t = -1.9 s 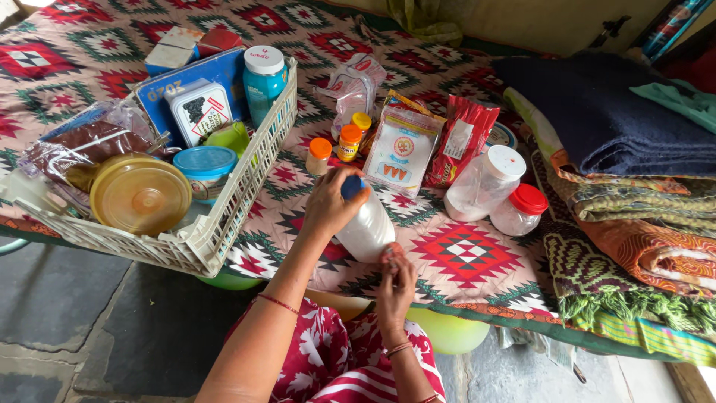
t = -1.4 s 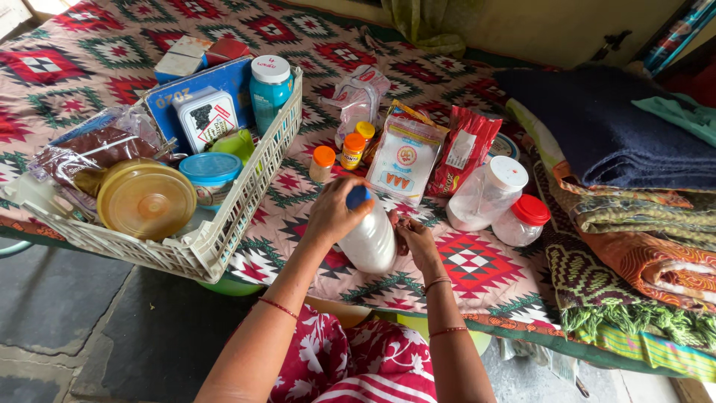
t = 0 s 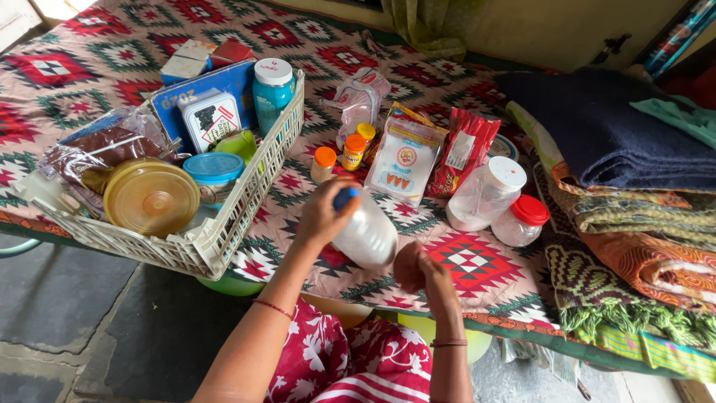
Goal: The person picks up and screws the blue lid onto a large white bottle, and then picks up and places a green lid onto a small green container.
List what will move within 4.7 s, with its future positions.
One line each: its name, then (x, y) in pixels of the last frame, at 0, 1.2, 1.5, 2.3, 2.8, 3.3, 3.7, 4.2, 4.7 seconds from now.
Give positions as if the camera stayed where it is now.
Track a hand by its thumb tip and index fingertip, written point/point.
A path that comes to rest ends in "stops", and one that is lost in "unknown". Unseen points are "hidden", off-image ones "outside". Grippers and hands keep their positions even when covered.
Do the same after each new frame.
clear plastic jar with blue lid: (362, 228) (387, 230) (394, 232) (394, 233) (393, 235) (396, 234) (395, 223) (388, 223) (383, 215)
reddish-brown cloth: (408, 266) (411, 229) (425, 219) (413, 249) (418, 209) (424, 220) (397, 246) (411, 222) (404, 237)
left hand: (358, 197)/(353, 183) (414, 194)/(404, 183) (415, 204)/(420, 193) (424, 212)/(418, 204) (418, 216)/(415, 205) (418, 197)/(426, 190) (422, 193)/(419, 187) (411, 187)/(404, 182) (405, 181)/(399, 178)
right hand: (420, 258)/(409, 258) (403, 240)/(408, 229) (424, 226)/(422, 221) (404, 259)/(409, 254) (420, 212)/(412, 206) (418, 233)/(425, 219) (388, 260)/(392, 250) (410, 225)/(408, 220) (399, 247)/(405, 241)

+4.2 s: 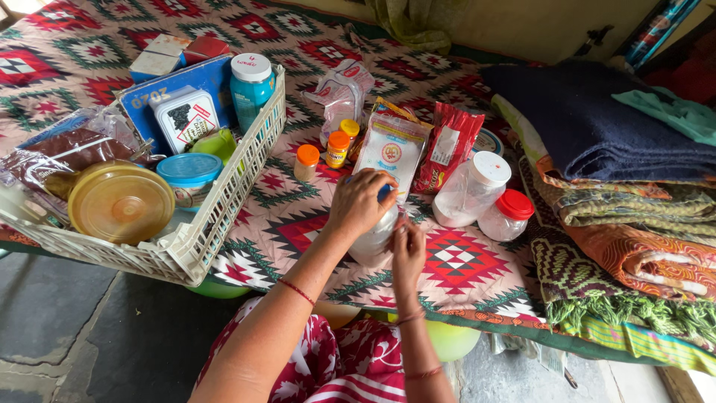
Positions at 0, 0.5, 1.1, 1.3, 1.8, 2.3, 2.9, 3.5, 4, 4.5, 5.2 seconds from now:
clear plastic jar with blue lid: (375, 227) (370, 219) (361, 212) (361, 209) (364, 226) (366, 225) (368, 236) (382, 234) stops
reddish-brown cloth: (399, 225) (392, 239) (388, 236) (382, 253) (396, 246) (395, 253) (394, 242) (416, 226) (395, 259) (410, 218) (406, 206)
left hand: (398, 190)/(391, 185) (391, 184)/(385, 181) (363, 165)/(356, 162) (360, 163)/(353, 161) (374, 193)/(375, 185) (379, 195)/(367, 172) (384, 222)/(377, 184) (391, 246)/(409, 176) (402, 198)/(397, 178) (399, 198)/(398, 178) (402, 191)/(389, 177)
right hand: (398, 228)/(396, 223) (387, 250)/(393, 244) (382, 246)/(386, 240) (373, 259)/(378, 254) (395, 228)/(390, 222) (396, 244)/(403, 236) (395, 232)/(390, 233) (418, 215)/(411, 215) (398, 253)/(399, 246) (416, 215)/(416, 202) (409, 203)/(400, 196)

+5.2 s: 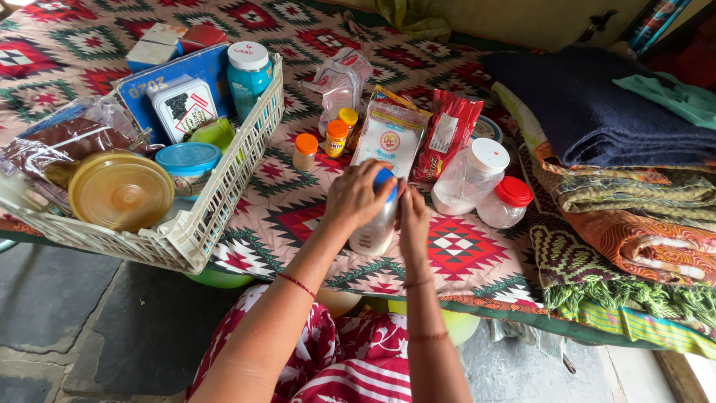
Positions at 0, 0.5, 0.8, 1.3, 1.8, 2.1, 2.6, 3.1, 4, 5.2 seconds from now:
clear plastic jar with blue lid: (375, 217) (371, 213) (369, 214) (362, 209) (350, 208) (344, 206) (343, 204) (344, 208) (346, 210) (374, 222)
reddish-brown cloth: (402, 195) (393, 227) (395, 227) (388, 233) (389, 231) (384, 228) (383, 243) (379, 237) (377, 213) (397, 221)
left hand: (396, 179)/(384, 166) (397, 191)/(378, 163) (397, 201)/(379, 163) (381, 182)/(357, 154) (352, 187)/(338, 158) (334, 178)/(316, 156) (328, 175)/(309, 157) (336, 189)/(318, 159) (350, 192)/(346, 178) (401, 190)/(390, 175)
right hand: (404, 192)/(396, 185) (394, 233)/(396, 220) (394, 204)/(386, 203) (387, 238)/(392, 228) (398, 224)/(393, 222) (392, 215)/(378, 213) (402, 232)/(387, 229) (392, 212)/(377, 205) (379, 217)/(379, 200) (402, 218)/(406, 200)

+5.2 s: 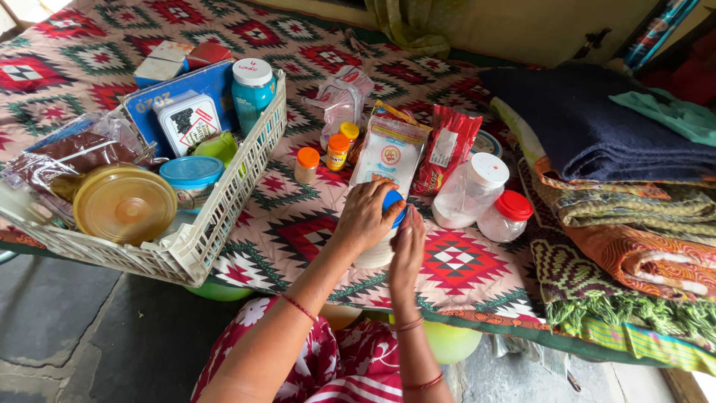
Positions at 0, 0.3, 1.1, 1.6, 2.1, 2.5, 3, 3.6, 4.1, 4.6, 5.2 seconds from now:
clear plastic jar with blue lid: (378, 232) (380, 232) (379, 225) (385, 227) (384, 229) (376, 229) (376, 229) (371, 232) (361, 227) (364, 229) (365, 235)
reddish-brown cloth: (401, 231) (397, 240) (390, 258) (391, 253) (391, 247) (391, 242) (394, 234) (397, 225) (375, 237) (384, 232) (392, 226)
left hand: (404, 201)/(394, 186) (399, 202)/(394, 187) (416, 198)/(397, 174) (415, 210)/(401, 180) (411, 202)/(396, 178) (403, 201)/(390, 178) (393, 208)/(387, 180) (390, 207)/(385, 178) (384, 207)/(376, 183) (373, 206)/(369, 185) (380, 204)/(377, 181)
right hand: (406, 228)/(409, 210) (400, 193)/(388, 189) (401, 252)/(407, 238) (412, 185)/(395, 187) (411, 219)/(393, 227) (416, 227)/(404, 208) (394, 188)/(381, 187) (405, 232)/(392, 219) (389, 228)/(390, 209) (377, 183)/(364, 181) (399, 230)/(392, 220)

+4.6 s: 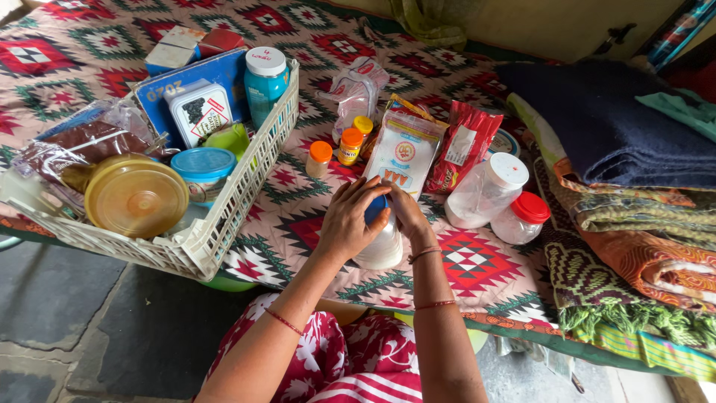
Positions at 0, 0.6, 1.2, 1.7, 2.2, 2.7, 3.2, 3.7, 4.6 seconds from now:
clear plastic jar with blue lid: (378, 233) (378, 238) (368, 221) (374, 230) (373, 231) (368, 230) (386, 245) (384, 241) (379, 233)
reddish-brown cloth: (396, 233) (404, 227) (381, 212) (385, 235) (388, 255) (393, 265) (398, 273) (387, 248) hidden
left hand: (389, 209)/(385, 187) (396, 208)/(393, 183) (381, 194)/(374, 173) (387, 203)/(382, 185) (387, 201)/(380, 179) (387, 214)/(368, 176) (395, 262)/(423, 212) (412, 189)/(402, 172) (403, 198)/(395, 185)
right hand: (390, 183)/(377, 180) (411, 231)/(403, 220) (384, 212)/(383, 191) (402, 196)/(385, 199) (396, 249)/(402, 231) (390, 197)/(384, 187) (415, 244)/(398, 241) (391, 251)/(405, 228) (395, 227)/(396, 211)

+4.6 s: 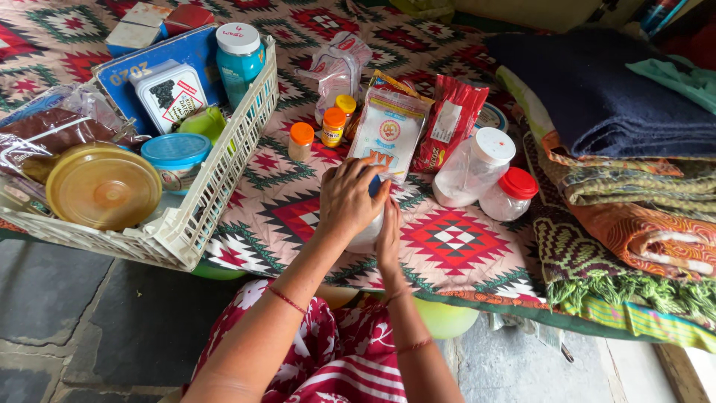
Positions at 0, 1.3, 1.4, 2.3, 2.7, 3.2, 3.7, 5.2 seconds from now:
clear plastic jar with blue lid: (366, 219) (336, 211) (336, 213) (349, 225) (364, 240) (363, 234) (328, 198) (304, 131)
reddish-brown cloth: hidden (373, 231) (373, 234) hidden hidden (388, 254) (376, 237) (371, 211)
left hand: (389, 182)/(381, 169) (317, 168)/(314, 164) (316, 168)/(314, 163) (366, 189)/(360, 184) (396, 228)/(390, 204) (380, 253)/(336, 210) (347, 230)/(293, 192) (318, 174)/(290, 139)
right hand: (384, 212)/(385, 196) (381, 203)/(375, 196) (381, 209)/(378, 200) (371, 207)/(373, 188) (391, 201)/(376, 204) (409, 232)/(401, 217) (405, 228)/(402, 216) (372, 224)/(371, 213)

